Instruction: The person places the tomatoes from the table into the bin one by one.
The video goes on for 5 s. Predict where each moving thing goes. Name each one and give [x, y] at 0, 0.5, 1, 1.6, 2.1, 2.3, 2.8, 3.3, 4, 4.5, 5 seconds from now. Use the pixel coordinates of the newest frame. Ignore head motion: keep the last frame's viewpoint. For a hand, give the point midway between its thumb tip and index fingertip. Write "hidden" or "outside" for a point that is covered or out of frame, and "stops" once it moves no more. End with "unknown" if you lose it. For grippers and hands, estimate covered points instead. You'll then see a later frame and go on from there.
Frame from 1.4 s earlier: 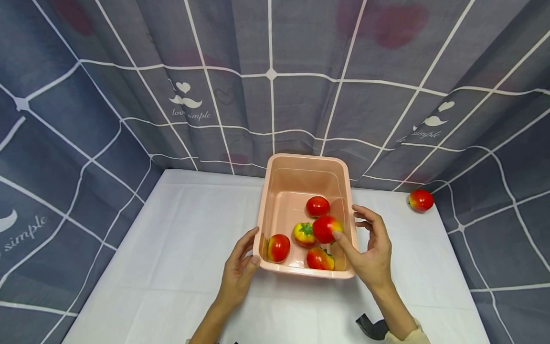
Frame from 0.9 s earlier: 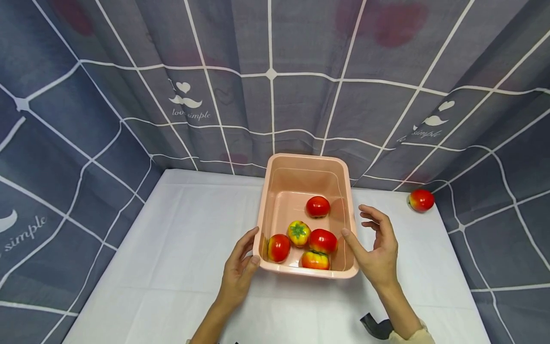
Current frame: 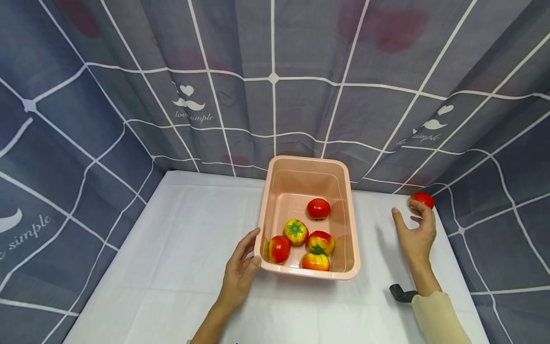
red and yellow tomato: [421, 202] [420, 203] [421, 203] [422, 203] [422, 203] [421, 203] [417, 198] [405, 200] [372, 215] [351, 221] [318, 229]
right hand: [404, 207] [421, 206] [429, 200] [426, 201] [428, 202] [427, 201] [423, 197] [411, 201] [377, 219] [354, 226] [350, 221]

